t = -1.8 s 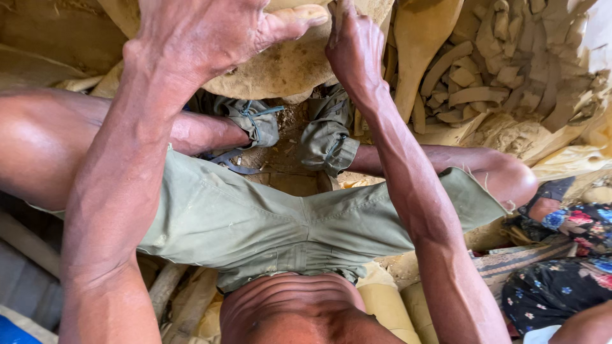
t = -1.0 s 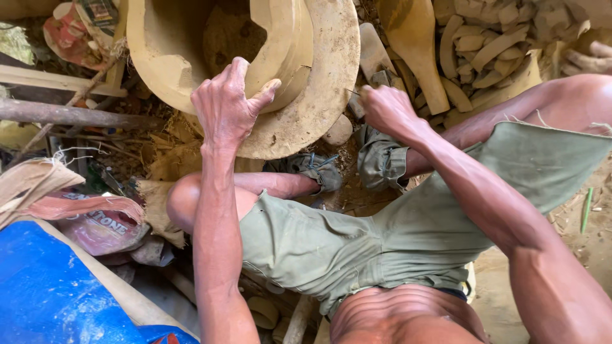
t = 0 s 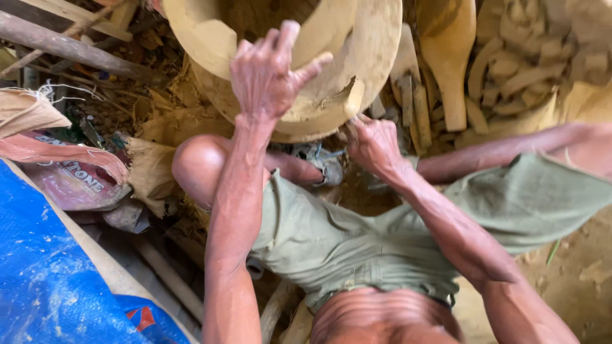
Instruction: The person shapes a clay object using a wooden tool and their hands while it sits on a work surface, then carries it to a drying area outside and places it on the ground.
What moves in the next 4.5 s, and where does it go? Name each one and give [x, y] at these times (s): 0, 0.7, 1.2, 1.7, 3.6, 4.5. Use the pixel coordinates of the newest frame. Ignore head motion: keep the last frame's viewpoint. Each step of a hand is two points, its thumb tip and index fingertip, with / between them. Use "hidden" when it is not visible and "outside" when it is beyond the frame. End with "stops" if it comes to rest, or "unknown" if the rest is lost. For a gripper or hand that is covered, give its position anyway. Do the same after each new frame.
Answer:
hollow clay stove: [263, 43] outside outside outside [277, 59] hidden
round wooden turntable: [296, 55] [296, 55] [296, 55] [296, 55] [306, 71] hidden
small metal knife: [354, 122] [425, 148] [611, 209] outside [422, 107] [398, 131]
cut clay slab: [320, 110] [360, 112] [538, 50] outside hidden hidden
pointed bamboo tube tool: [406, 100] [406, 100] [406, 100] [406, 100] [406, 100] [364, 141]
left hand: [332, 61]/[294, 33] [341, 142]/[333, 118] [446, 112]/[419, 42] outside [203, 47]/[190, 48] unknown
right hand: [352, 129]/[347, 112] [380, 141]/[385, 142] outside outside [419, 119]/[432, 113] [372, 168]/[377, 140]

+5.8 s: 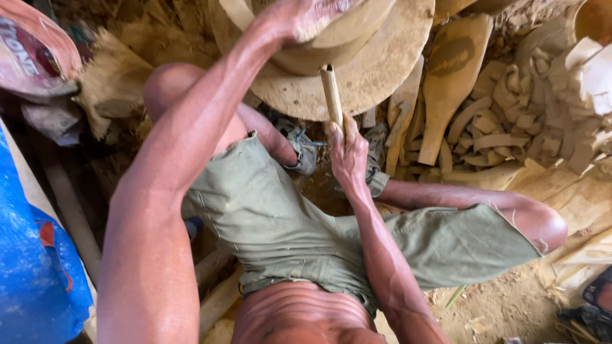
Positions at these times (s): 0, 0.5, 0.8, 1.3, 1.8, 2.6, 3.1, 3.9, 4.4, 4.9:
hollow clay stove: [306, 24] [307, 30] [299, 25] [285, 16] outside [302, 26] [311, 28] [311, 43] [314, 44] [312, 32]
round wooden turntable: [323, 40] [323, 40] [323, 40] [323, 40] [323, 40] [329, 49] [332, 50] [325, 52] stops
pointed bamboo tube tool: [334, 105] [343, 106] [354, 97] [405, 128] [535, 104] [405, 128] [380, 131] [358, 139] [359, 125] [347, 124]
right hand: [335, 118]/[337, 108] [346, 128]/[359, 107] [369, 110]/[366, 106] [422, 150]/[415, 153] [520, 133]/[532, 141] [392, 157]/[397, 152] [375, 158]/[385, 147] [363, 167]/[376, 145] [360, 147]/[374, 126] [351, 136]/[352, 129]

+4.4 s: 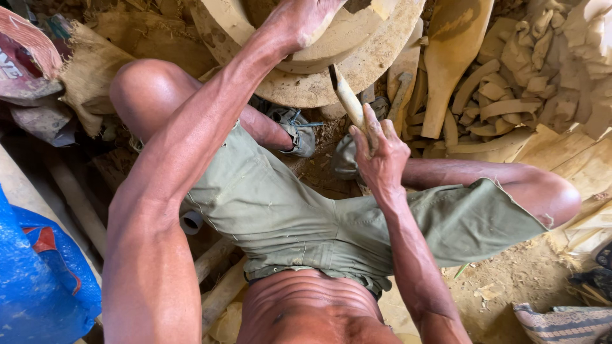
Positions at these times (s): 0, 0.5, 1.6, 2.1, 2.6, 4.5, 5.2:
hollow clay stove: [296, 19] [293, 6] [298, 2] outside [305, 2] hidden outside
round wooden turntable: [308, 33] [308, 33] [308, 33] [308, 33] [306, 23] [316, 16] [316, 16]
pointed bamboo tube tool: [352, 105] [340, 105] [391, 113] [562, 71] [414, 107] [352, 88] [354, 91]
left hand: outside/[335, 7] outside [349, 69]/outside [371, 52]/outside [408, 23]/outside unknown
right hand: [354, 128]/[367, 105] [344, 118]/[345, 109] [419, 130]/[413, 131] [529, 118]/[539, 119] [401, 146]/[403, 134] [351, 107]/[361, 86] [359, 103]/[355, 92]

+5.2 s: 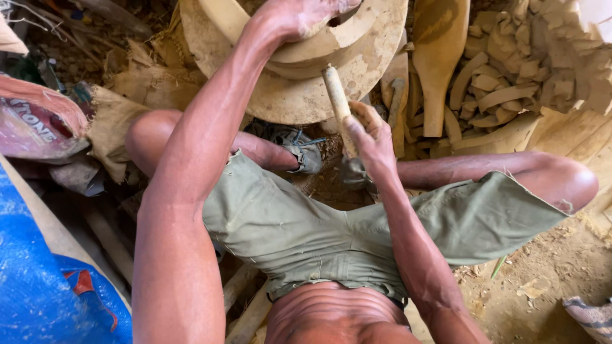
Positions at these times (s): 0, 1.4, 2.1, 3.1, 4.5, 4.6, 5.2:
hollow clay stove: [292, 19] [295, 20] [282, 8] outside outside outside outside
round wooden turntable: [295, 46] [295, 46] [295, 46] [302, 32] [301, 30] [304, 31] [317, 25]
pointed bamboo tube tool: [339, 105] [491, 69] [387, 98] stops
wooden paddle: [439, 50] [439, 50] [439, 51] [486, 84] [427, 47] [441, 53] [447, 50]
left hand: outside/[328, 12] [324, 72]/[302, 2] [341, 55]/outside [357, 30]/outside outside outside [255, 11]/outside
right hand: [347, 115]/[343, 106] [478, 113]/[479, 111] [425, 111]/[450, 97] [401, 111]/[469, 81] [368, 104]/[378, 97] [381, 108]/[389, 99] [388, 109]/[409, 80]

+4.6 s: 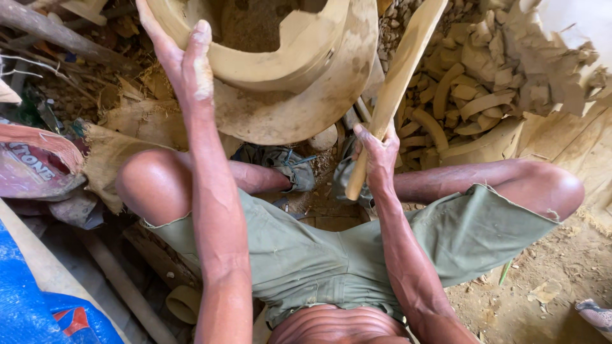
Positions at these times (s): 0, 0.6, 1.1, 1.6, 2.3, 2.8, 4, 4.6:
hollow clay stove: [249, 27] [256, 19] [257, 25] [250, 35] [243, 34] [233, 38] [218, 31] [219, 19]
round wooden turntable: [277, 59] [289, 54] [291, 55] [287, 62] [282, 56] [277, 60] [277, 56] [277, 49]
wooden paddle: [400, 75] [388, 70] [354, 71] [373, 78] [380, 73] [374, 71] [322, 77] [327, 69]
left hand: [203, 26]/outside [224, 49]/[160, 35] [208, 42]/[146, 17] [213, 61]/[155, 36] [150, 51]/[96, 43] [207, 92]/[151, 73] [203, 83]/[155, 82] [205, 73]/[153, 64]
right hand: [357, 126]/[366, 117] [363, 127]/[383, 97] [345, 132]/[371, 97] [349, 130]/[373, 100] [359, 129]/[382, 97] [344, 120]/[358, 100] [315, 138]/[337, 99] [304, 131]/[334, 95]

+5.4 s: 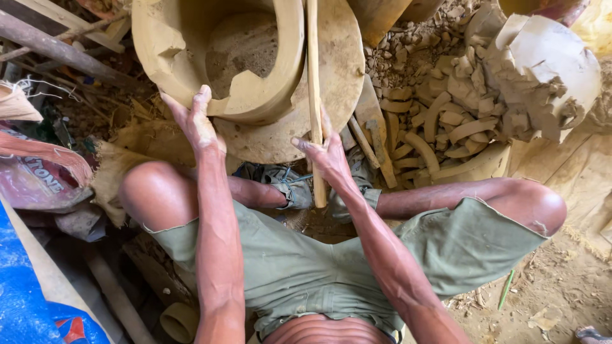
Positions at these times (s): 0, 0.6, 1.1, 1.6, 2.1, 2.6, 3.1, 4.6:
hollow clay stove: [220, 50] [226, 53] [240, 51] [252, 51] [242, 34] [227, 9] [239, 19] [229, 43]
round wooden turntable: [270, 76] [266, 82] [269, 86] [269, 86] [273, 78] [269, 33] [269, 33] [258, 86]
wooden paddle: [314, 84] [322, 85] [333, 86] [365, 83] [400, 90] stops
left hand: [203, 90]/[158, 86] [203, 82]/[146, 63] [187, 62]/[141, 28] [183, 53]/[175, 38] [191, 51]/[149, 29] [186, 46]/[154, 12] [185, 38]/[150, 3] [282, 94]/[257, 51]
right hand: [301, 137]/[330, 109] [300, 143]/[326, 115] [304, 139]/[328, 115] [329, 139]/[339, 132] [414, 95]/[430, 80] [518, 2]/outside [469, 34]/[471, 32] [325, 49]/[295, 49]

